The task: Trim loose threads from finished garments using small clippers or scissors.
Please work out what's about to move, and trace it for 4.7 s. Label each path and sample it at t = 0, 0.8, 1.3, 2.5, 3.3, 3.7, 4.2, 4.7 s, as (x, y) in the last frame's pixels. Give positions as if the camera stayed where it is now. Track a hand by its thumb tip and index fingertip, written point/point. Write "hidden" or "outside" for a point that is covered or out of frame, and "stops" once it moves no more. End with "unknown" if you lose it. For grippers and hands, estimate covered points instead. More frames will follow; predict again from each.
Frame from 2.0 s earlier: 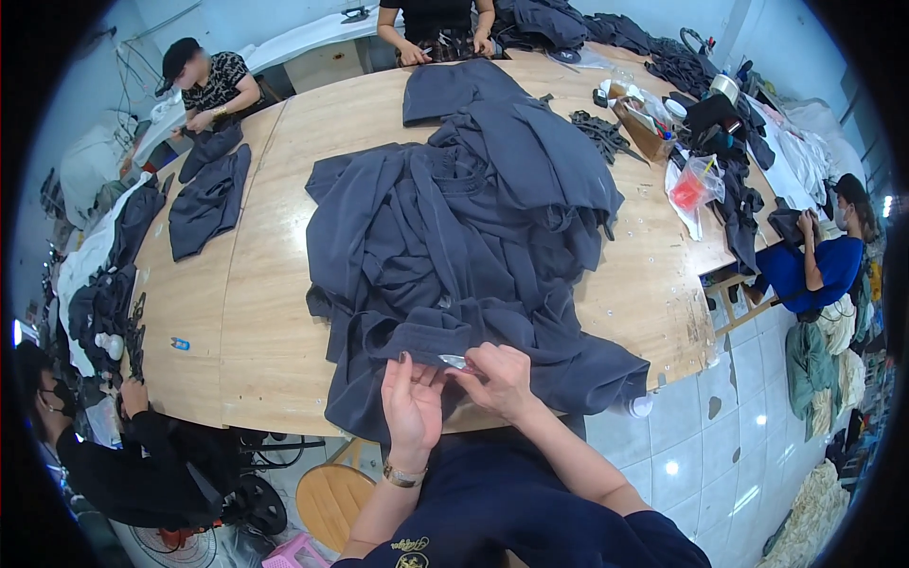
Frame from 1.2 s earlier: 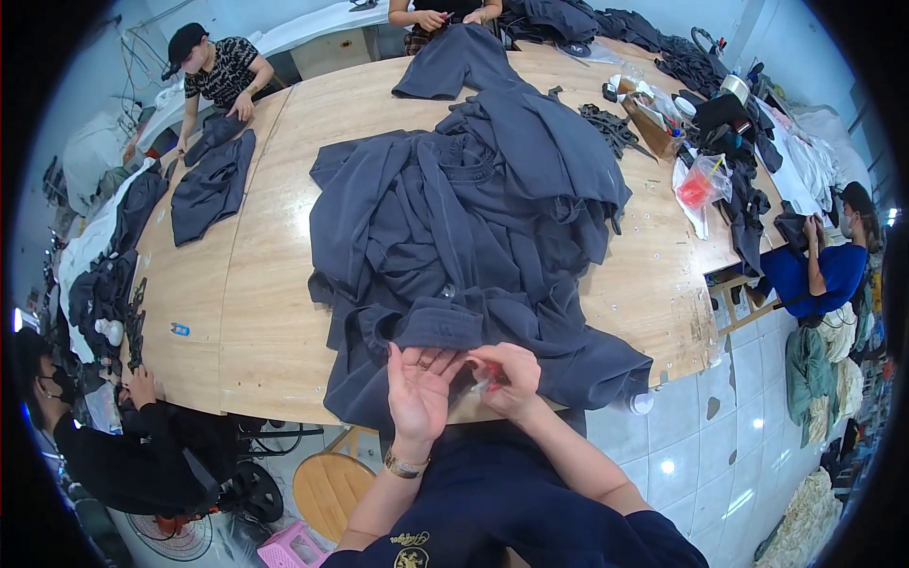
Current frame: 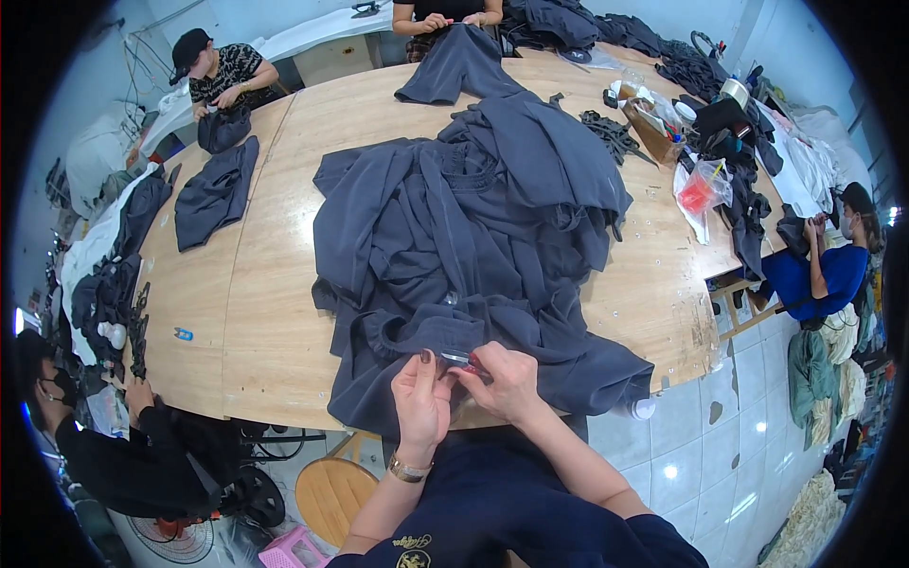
red-handled thread snips: (466, 361) (470, 356) (467, 360) (480, 349) (488, 351) (494, 346) (490, 344) (486, 339)
left hand: (420, 355)/(442, 349) (420, 354)/(442, 347) (420, 355)/(440, 355) (441, 362)/(453, 372) (422, 352)/(437, 337) (436, 353)/(431, 333) (448, 360)/(441, 342) (426, 349)/(427, 331)
right hand: (455, 371)/(477, 364) (455, 366)/(477, 360) (455, 371)/(476, 363) (464, 361)/(464, 359) (477, 347)/(476, 332) (471, 344)/(470, 331) (473, 348)/(476, 332) (475, 347)/(486, 344)

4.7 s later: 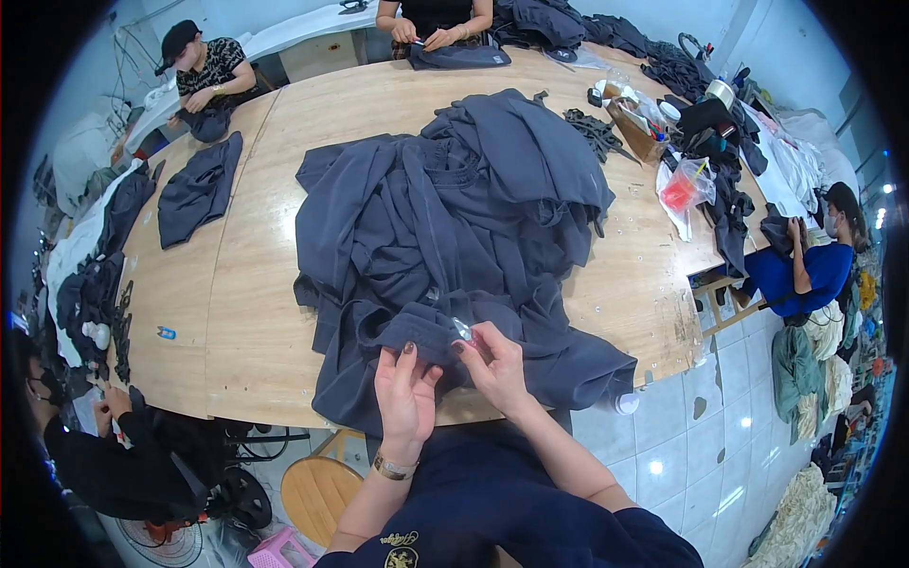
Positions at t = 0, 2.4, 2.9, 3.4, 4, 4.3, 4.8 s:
red-handled thread snips: (467, 335) (456, 307) (456, 303) (467, 303) (485, 308) (506, 309) (483, 313)
dark gray shorts: (440, 358) (448, 340) (456, 345) (441, 358) stops
right hand: (456, 344)/(468, 341) (449, 311)/(463, 306) (449, 309)/(464, 303) (470, 303)/(480, 302) (469, 319)/(482, 306) (476, 329)/(495, 318) (456, 343)/(477, 331)

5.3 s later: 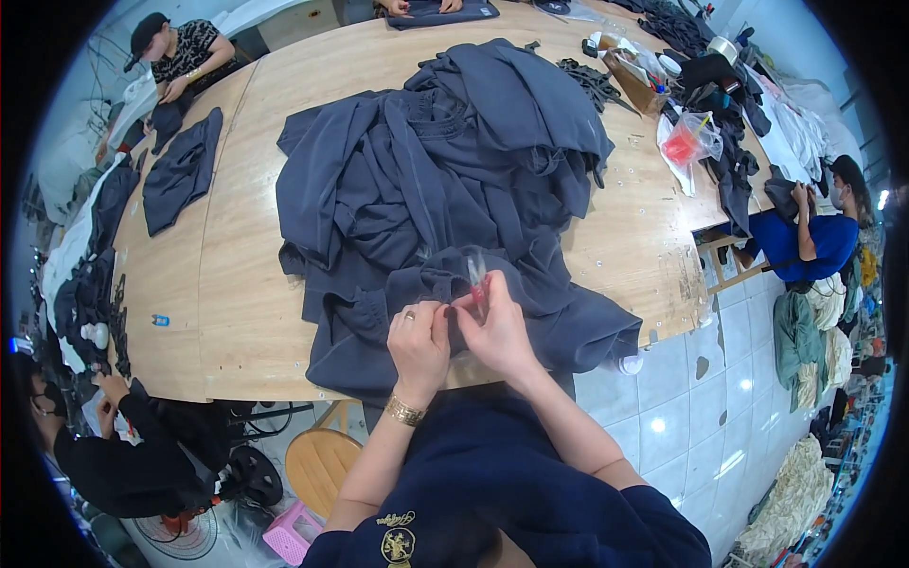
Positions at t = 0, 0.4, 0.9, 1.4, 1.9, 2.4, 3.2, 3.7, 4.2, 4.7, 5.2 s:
red-handled thread snips: (479, 284) (497, 283) (492, 282) (455, 295) (477, 306) (456, 324) (457, 318) (478, 292) (484, 286) (494, 298) (474, 324)
left hand: (440, 307)/(438, 309) (423, 300)/(426, 308) (428, 300)/(429, 305) (425, 300)/(427, 310) (412, 289)/(412, 313) (412, 291)/(411, 316) (414, 294)/(411, 316) (438, 305)/(435, 303) (433, 303)/(435, 301) (424, 296)/(424, 301) (415, 290)/(416, 308)
right hand: (463, 307)/(479, 292) (462, 304)/(481, 294) (462, 314)/(480, 297) (446, 316)/(463, 298) (462, 335)/(488, 319) (447, 336)/(474, 325) (451, 325)/(471, 316) (452, 311)/(452, 312) (459, 306)/(459, 311) (457, 315)/(458, 310) (450, 334)/(448, 325)

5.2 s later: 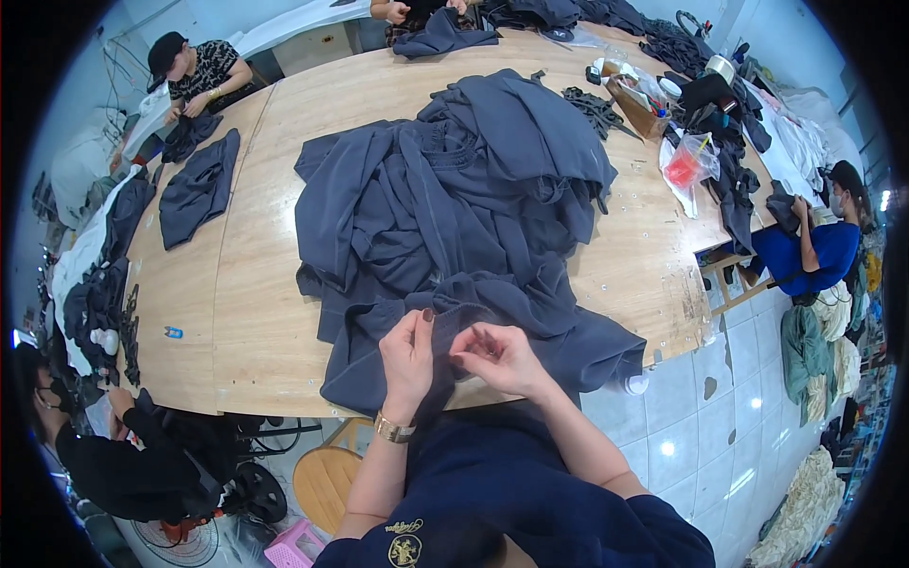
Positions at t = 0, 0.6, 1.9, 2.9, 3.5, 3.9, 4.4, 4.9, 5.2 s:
red-handled thread snips: (483, 345) (470, 332) (469, 339) (533, 294) (458, 291) (459, 306) (447, 322) stops
dark gray shorts: (450, 345) (449, 348) (451, 349) (453, 345) (436, 357) stops
left hand: (427, 313)/(427, 330) (426, 314)/(420, 335) (434, 319)/(428, 337) (389, 315)/(382, 306) (389, 320)/(377, 315) (403, 323)/(381, 307) (409, 329)/(400, 310) (412, 334)/(407, 313) (414, 335)/(409, 314)
right hand: (459, 354)/(458, 346) (468, 343)/(482, 330) (469, 348)/(485, 336) (507, 305)/(523, 307) (440, 310)/(466, 303) (443, 333)/(467, 319) (439, 335)/(462, 333) stops

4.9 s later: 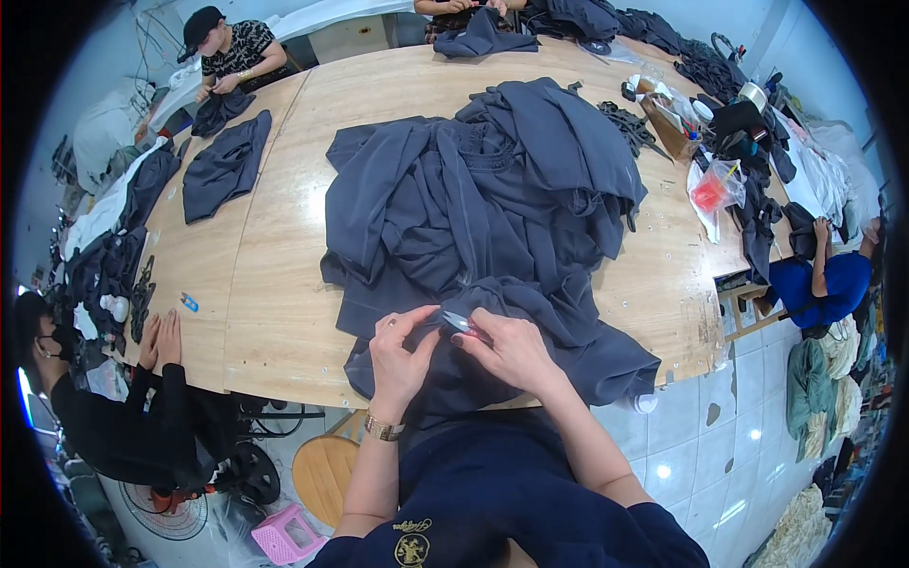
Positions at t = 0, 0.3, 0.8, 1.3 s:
red-handled thread snips: (466, 327) (467, 323) (500, 296) (577, 268)
dark gray shorts: (463, 355) (463, 356) (468, 355) (484, 348)
right hand: (457, 340)/(484, 334) (460, 335)/(482, 329) (477, 302)/(494, 307) (533, 289)/(558, 284)

